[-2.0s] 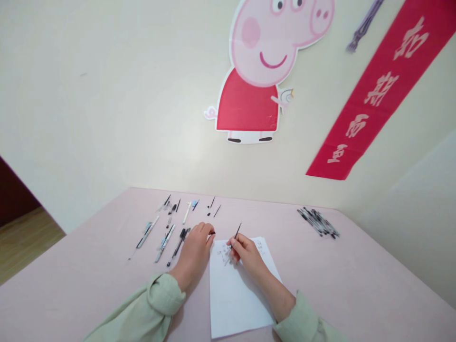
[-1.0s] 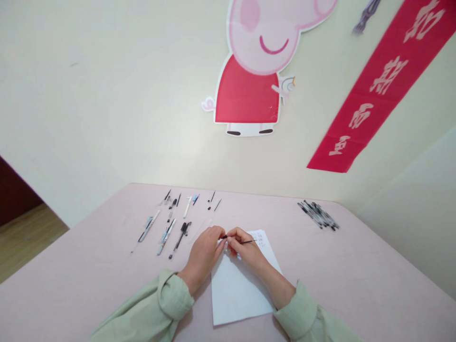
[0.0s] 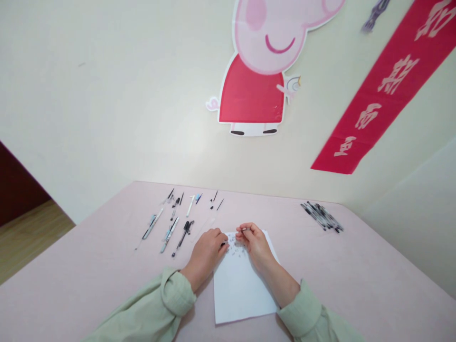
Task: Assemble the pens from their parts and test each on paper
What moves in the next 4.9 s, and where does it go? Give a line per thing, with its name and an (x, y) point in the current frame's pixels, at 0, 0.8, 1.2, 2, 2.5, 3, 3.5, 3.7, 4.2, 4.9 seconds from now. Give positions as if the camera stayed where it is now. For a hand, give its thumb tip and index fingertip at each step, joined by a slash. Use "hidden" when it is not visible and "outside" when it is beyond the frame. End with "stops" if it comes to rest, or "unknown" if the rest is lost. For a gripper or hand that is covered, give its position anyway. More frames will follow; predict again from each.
black ink refill: (244, 231) (238, 228) (230, 229) (229, 228) hidden hidden hidden hidden hidden hidden
clear pen barrel: (204, 224) (204, 223) (204, 219) (214, 225) (215, 226) (211, 226) (211, 226) (214, 227) stops
small black end cap: (224, 244) (225, 258) (225, 258) (225, 258) (225, 258) (225, 258) (240, 232) stops
left hand: (226, 244)/(228, 245) (207, 221)/(206, 224) (202, 212)/(204, 216) (223, 224)/(221, 227) (219, 225)/(219, 227) (216, 225)/(218, 227) (220, 226)/(220, 227) (224, 227)/(222, 228) stops
right hand: (241, 229)/(242, 228) (237, 230)/(236, 230) (234, 235)/(230, 236) (237, 231)/(232, 230) (240, 230)/(240, 231) (230, 260)/(229, 256) (239, 238)/(239, 238) (237, 235)/(238, 235) stops

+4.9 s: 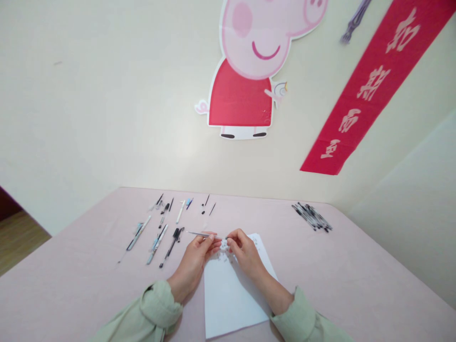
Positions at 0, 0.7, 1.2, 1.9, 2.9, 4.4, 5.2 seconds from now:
clear pen barrel: (205, 236) (205, 235) (206, 237) (207, 237) (207, 237) (208, 237) (228, 223)
left hand: (216, 235)/(215, 235) (216, 234)/(215, 237) (216, 235)/(216, 239) (216, 235)/(216, 239) (217, 236)/(217, 238) (216, 235)/(216, 238) (208, 233)/(208, 229)
right hand: (229, 240)/(229, 243) (229, 240)/(230, 246) (229, 240)/(230, 247) (227, 241)/(229, 249) (228, 239)/(229, 251) (228, 237)/(229, 250) (237, 230)/(238, 235)

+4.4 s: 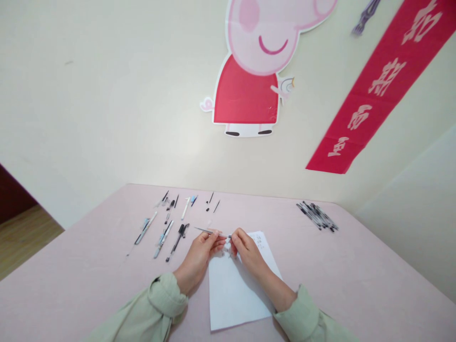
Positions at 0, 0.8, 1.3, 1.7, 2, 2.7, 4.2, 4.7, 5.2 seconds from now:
clear pen barrel: (212, 233) (233, 220) (235, 222) (245, 221) (244, 220) (243, 237) (242, 244) stops
small black end cap: (229, 237) hidden hidden (250, 236) (248, 235) (248, 230) (254, 241) stops
clear pen cap: hidden (209, 221) (208, 225) (227, 258) (216, 242) hidden hidden hidden hidden
white sheet of paper: (242, 280) (242, 280) (242, 280) (242, 280) (242, 280) (254, 288) stops
left hand: (221, 232)/(221, 235) (212, 230)/(213, 225) (206, 227)/(207, 226) (230, 259)/(232, 258) (216, 243)/(215, 243) (224, 268)/(230, 269) (223, 272)/(229, 266) stops
right hand: (232, 234)/(234, 246) (241, 227)/(242, 232) (244, 228)/(247, 230) (247, 228)/(246, 217) (247, 225)/(245, 218) (239, 233)/(239, 241) (230, 242)/(232, 246) stops

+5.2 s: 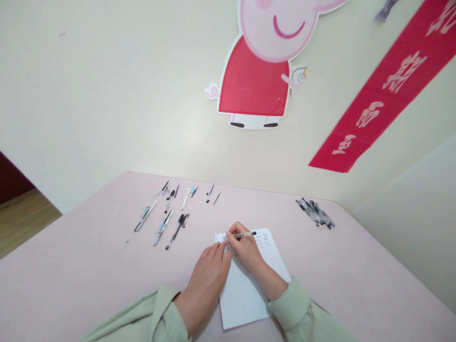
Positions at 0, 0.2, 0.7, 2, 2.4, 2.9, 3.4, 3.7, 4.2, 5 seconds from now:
clear pen barrel: (242, 235) (242, 235) (241, 235) (246, 228) (242, 230) (243, 229) (241, 229) (240, 230) (238, 230) (227, 256)
small black end cap: (254, 233) (253, 233) (253, 234) (263, 226) (261, 223) (261, 230) (260, 229) (259, 228) (256, 231) (238, 274)
clear pen cap: hidden hidden hidden (216, 236) (217, 237) (208, 229) (214, 231) (218, 233) (221, 229) (215, 237)
left hand: (222, 262)/(228, 256) (221, 262)/(227, 258) (221, 260)/(227, 256) (217, 239)/(220, 240) (216, 239)/(219, 239) (213, 228)/(211, 228) (216, 226)/(213, 230) (219, 229)/(222, 232) (218, 227)/(221, 229) (215, 231)/(220, 232)
right hand: (230, 234)/(231, 238) (230, 234)/(231, 238) (230, 235)/(232, 239) (240, 224)/(236, 227) (238, 225)/(238, 230) (239, 223)/(233, 227) (238, 224)/(237, 229) (238, 224)/(236, 230) (235, 226)/(231, 230) (219, 247)/(213, 258)

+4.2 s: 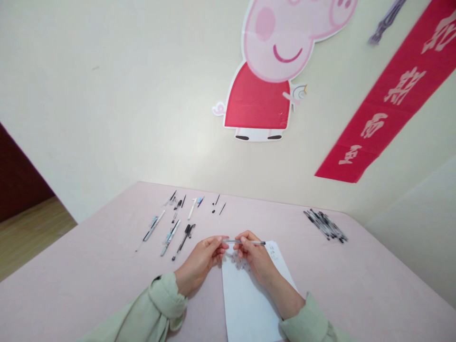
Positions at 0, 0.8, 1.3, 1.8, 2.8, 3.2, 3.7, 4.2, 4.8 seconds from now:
clear pen barrel: (244, 241) (234, 269) (216, 250) (214, 249) (301, 222) (332, 230) (320, 227) hidden hidden
small black end cap: (263, 243) (245, 289) (227, 269) hidden hidden hidden hidden hidden hidden
clear pen cap: (227, 240) (221, 248) (206, 233) hidden hidden hidden hidden hidden hidden
clear pen barrel: (215, 227) (215, 227) (215, 227) (215, 227) (215, 227) (215, 227) (215, 227) (215, 227) (233, 226)
left hand: (224, 238)/(227, 240) (221, 242)/(227, 244) (209, 228)/(209, 225) (208, 225)/(209, 230) (222, 233)/(224, 235) (223, 234)/(225, 237) (230, 246)/(233, 253) stops
right hand: (241, 237)/(238, 241) (225, 259)/(219, 271) (226, 258)/(220, 250) (221, 269)/(222, 266) (310, 236)/(307, 238) (336, 240)/(338, 234) (322, 240)/(317, 238) (231, 228)/(223, 223) (239, 224)/(237, 223)

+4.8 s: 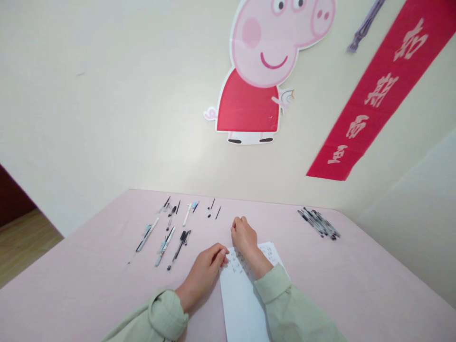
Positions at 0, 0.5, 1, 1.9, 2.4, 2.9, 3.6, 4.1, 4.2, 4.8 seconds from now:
clear pen barrel: (229, 230) (215, 231) (206, 242) (203, 238) (200, 232) stops
black ink refill: (218, 212) (218, 212) (218, 212) (241, 214) (235, 224) (232, 224) (218, 228) (201, 232) stops
left hand: (225, 250)/(228, 259) (210, 233)/(212, 233) (207, 232)/(212, 237) (210, 233)/(212, 236) (204, 232)/(204, 232) (203, 232)/(204, 232) (205, 231)/(206, 230) (206, 231)/(208, 231) stops
right hand: (235, 227)/(234, 227) (225, 230)/(222, 228) (223, 227)/(220, 226) (235, 213)/(233, 213) (247, 213)/(246, 218) (242, 216)/(241, 221) (232, 225)/(228, 225) (227, 228)/(230, 232) (225, 230)/(228, 233) (226, 226)/(225, 227)

